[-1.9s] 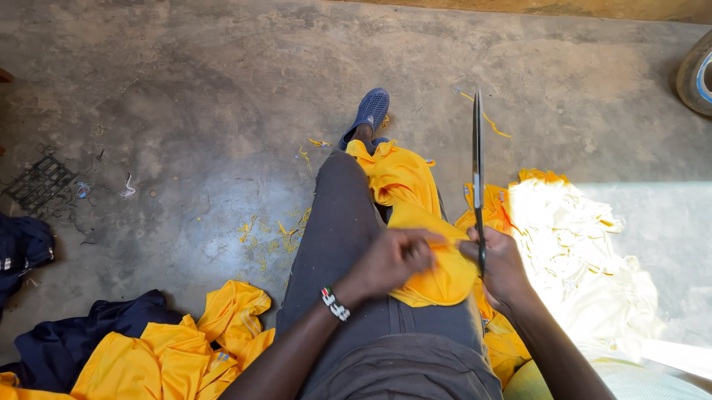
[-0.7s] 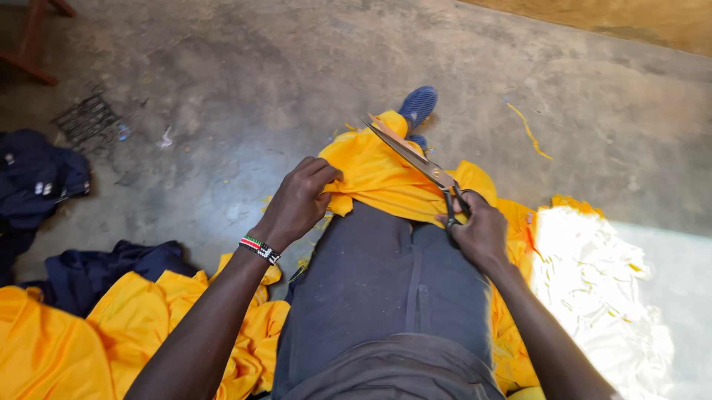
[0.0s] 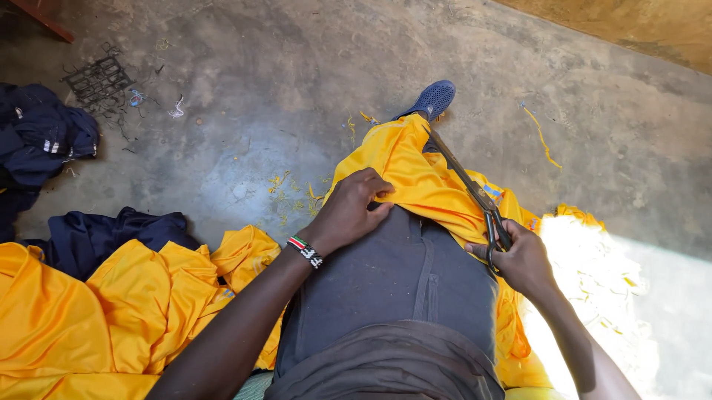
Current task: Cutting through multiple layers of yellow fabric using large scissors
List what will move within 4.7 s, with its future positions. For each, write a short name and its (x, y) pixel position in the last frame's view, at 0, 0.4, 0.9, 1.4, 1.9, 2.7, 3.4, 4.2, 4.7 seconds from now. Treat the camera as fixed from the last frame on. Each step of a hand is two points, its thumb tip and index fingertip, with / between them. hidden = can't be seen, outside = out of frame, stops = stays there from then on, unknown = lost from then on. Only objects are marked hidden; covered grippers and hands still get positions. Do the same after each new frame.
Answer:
large black-handled scissors: (478, 194) (473, 196) (473, 192) (489, 208) (474, 220) (429, 171) (544, 204) (421, 198) (421, 196)
yellow jersey with blue stripes: (428, 183) (422, 192) (427, 192) (432, 194) (436, 187) (406, 179) (459, 203) (435, 191) (432, 191)
left hand: (391, 205)/(393, 191) (386, 204)/(387, 202) (382, 193)/(384, 197) (383, 193)/(383, 195) (386, 194)/(387, 194) (338, 196)/(342, 222) (423, 160)/(423, 177) (378, 192)/(392, 170) (359, 193)/(369, 178)
right hand: (472, 247)/(492, 245) (467, 250)/(491, 247) (470, 248)/(491, 246) (492, 265)/(530, 254) (495, 275)/(536, 259) (449, 226)/(462, 214) (532, 264)/(554, 271) (425, 245)/(446, 246) (424, 242)/(444, 245)

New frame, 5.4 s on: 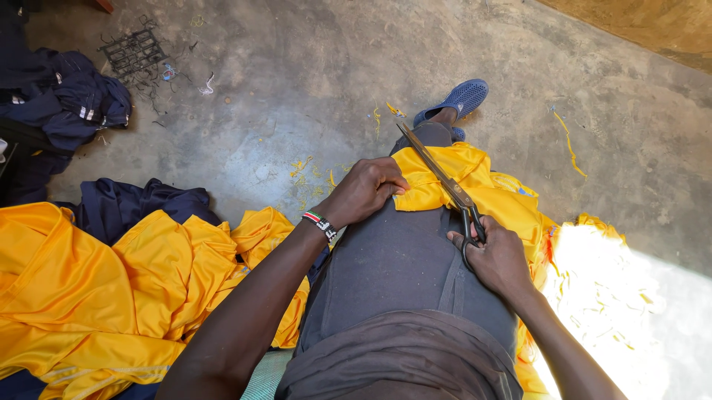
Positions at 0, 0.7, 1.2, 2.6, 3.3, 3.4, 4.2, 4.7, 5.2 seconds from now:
large black-handled scissors: (451, 188) (494, 212) (493, 205) (491, 204) (482, 202) (479, 204) (485, 199) (485, 198) (493, 209)
left hand: (404, 187)/(409, 189) (392, 173)/(395, 178) (396, 172)/(400, 175) (391, 182)/(402, 178) (388, 185)/(400, 183) (391, 185)/(401, 182) (398, 170)/(406, 175) (397, 175)/(409, 170) (393, 169)/(397, 169)
right hand: (452, 236)/(471, 240) (507, 269)/(556, 265) (521, 263)/(570, 245) (513, 261)/(561, 244) (499, 255)/(548, 227) (519, 247)/(544, 225) (487, 254)/(536, 255) (489, 252)/(538, 253) (501, 266)/(554, 257)

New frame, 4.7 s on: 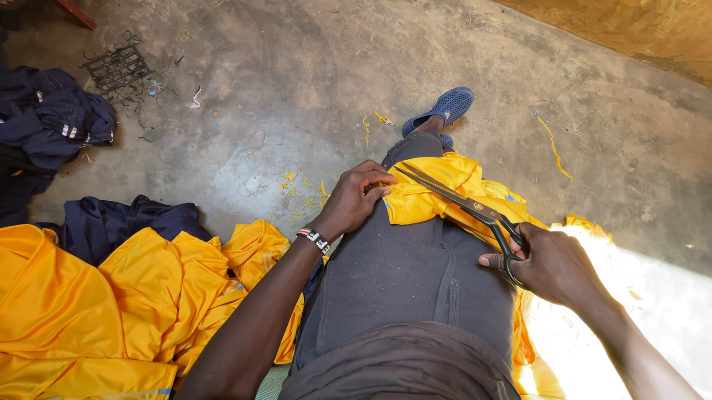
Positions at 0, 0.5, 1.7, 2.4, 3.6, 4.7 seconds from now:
large black-handled scissors: (474, 207) (482, 217) (488, 219) (479, 215) (472, 204) (486, 128)
yellow jersey with blue stripes: (455, 189) (455, 190) (458, 189) (460, 192) (458, 191) (470, 177)
left hand: (386, 187)/(398, 181) (382, 181)/(386, 180) (387, 183)/(389, 187) (373, 177)/(378, 183) (388, 165)/(387, 180) (432, 181)/(439, 168)
right hand: (480, 260)/(527, 260) (492, 274)/(543, 263) (497, 276)/(550, 275) (505, 261)/(540, 261) (468, 256)/(494, 265) (453, 187)/(467, 186)

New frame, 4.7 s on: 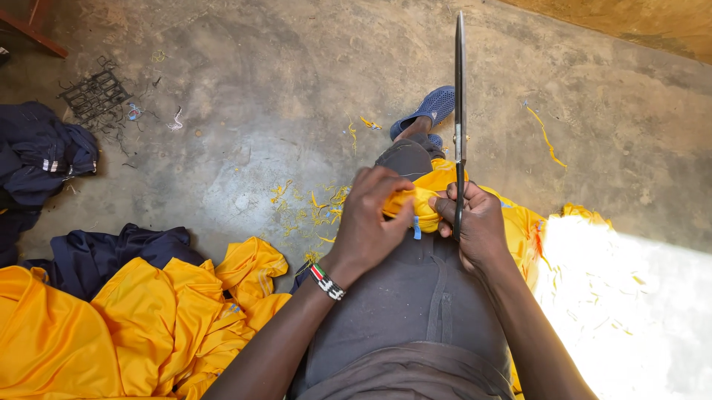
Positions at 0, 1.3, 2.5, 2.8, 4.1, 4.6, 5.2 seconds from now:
large black-handled scissors: (461, 139) (441, 154) (497, 239) (491, 241) (433, 162) (438, 158) (465, 242)
yellow jersey with blue stripes: (447, 192) (458, 193) (462, 214) (462, 217) (461, 205) (453, 209) (458, 213)
left hand: (407, 201)/(412, 188) (396, 199)/(401, 197) (383, 180)/(388, 183) (386, 183)/(390, 189) (343, 196)/(331, 185) (405, 185)/(408, 201) (405, 216)/(384, 191)
right hand: (432, 201)/(446, 200) (420, 204)/(429, 202) (510, 299)/(558, 295) (504, 298)/(554, 297) (420, 214)/(432, 211) (420, 231)/(434, 216) (466, 300)/(500, 297)

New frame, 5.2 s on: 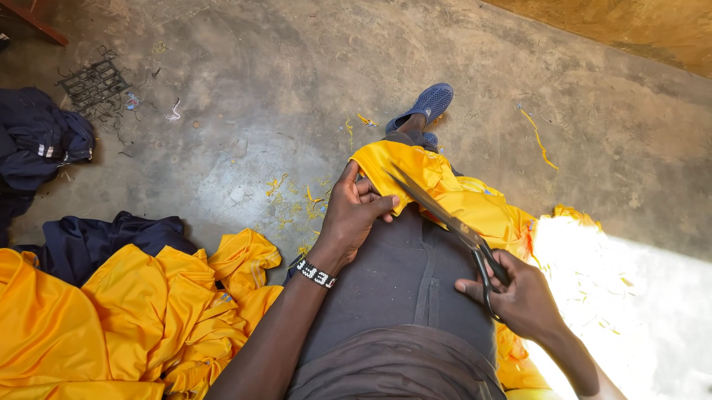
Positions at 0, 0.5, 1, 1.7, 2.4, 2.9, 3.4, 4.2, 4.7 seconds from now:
large black-handled scissors: (457, 228) (455, 229) (445, 230) (449, 230) (454, 236) (456, 242) (456, 245) (450, 234) (455, 234)
yellow jersey with blue stripes: (451, 197) (458, 199) (454, 199) (457, 202) (463, 204) stops
left hand: (399, 198)/(380, 174) (420, 208)/(399, 177) (415, 207)/(398, 168) (417, 209)/(407, 172) (426, 225)/(414, 177) (408, 191)/(404, 163) (412, 200)/(405, 164) (419, 204)/(413, 171) (423, 204)/(414, 175)
right hand: (458, 284)/(491, 282) (453, 293)/(494, 286) (433, 295)/(479, 286) (438, 300)/(488, 287) (444, 303)/(493, 294) (445, 309)/(496, 304) (442, 315)/(493, 310) (438, 294)/(482, 293) (435, 303)/(488, 293)

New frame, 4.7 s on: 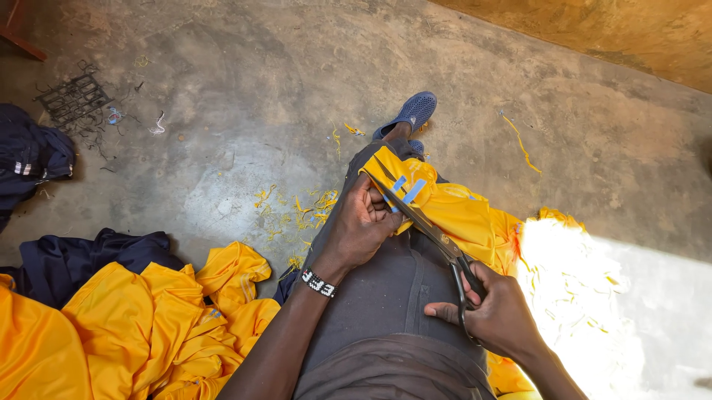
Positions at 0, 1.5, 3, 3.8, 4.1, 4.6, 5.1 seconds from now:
large black-handled scissors: (442, 241) (502, 241) (452, 254) (447, 251) (444, 246) (443, 237) (488, 201)
yellow jersey with blue stripes: (449, 210) (472, 211) (458, 213) (456, 211) (458, 210) (454, 207) (446, 207)
left hand: (409, 213)/(399, 185) (480, 181)/(460, 164) (427, 232)/(413, 202) (423, 232)/(404, 207) (425, 238)/(411, 208) (404, 228)/(392, 185) (397, 211)/(399, 178)
right hand: (425, 310)/(476, 299) (472, 306)/(524, 321) (438, 322)/(489, 322) (437, 315)/(484, 319) (432, 315)/(478, 311) (441, 291)/(484, 298) (483, 254)/(492, 252)

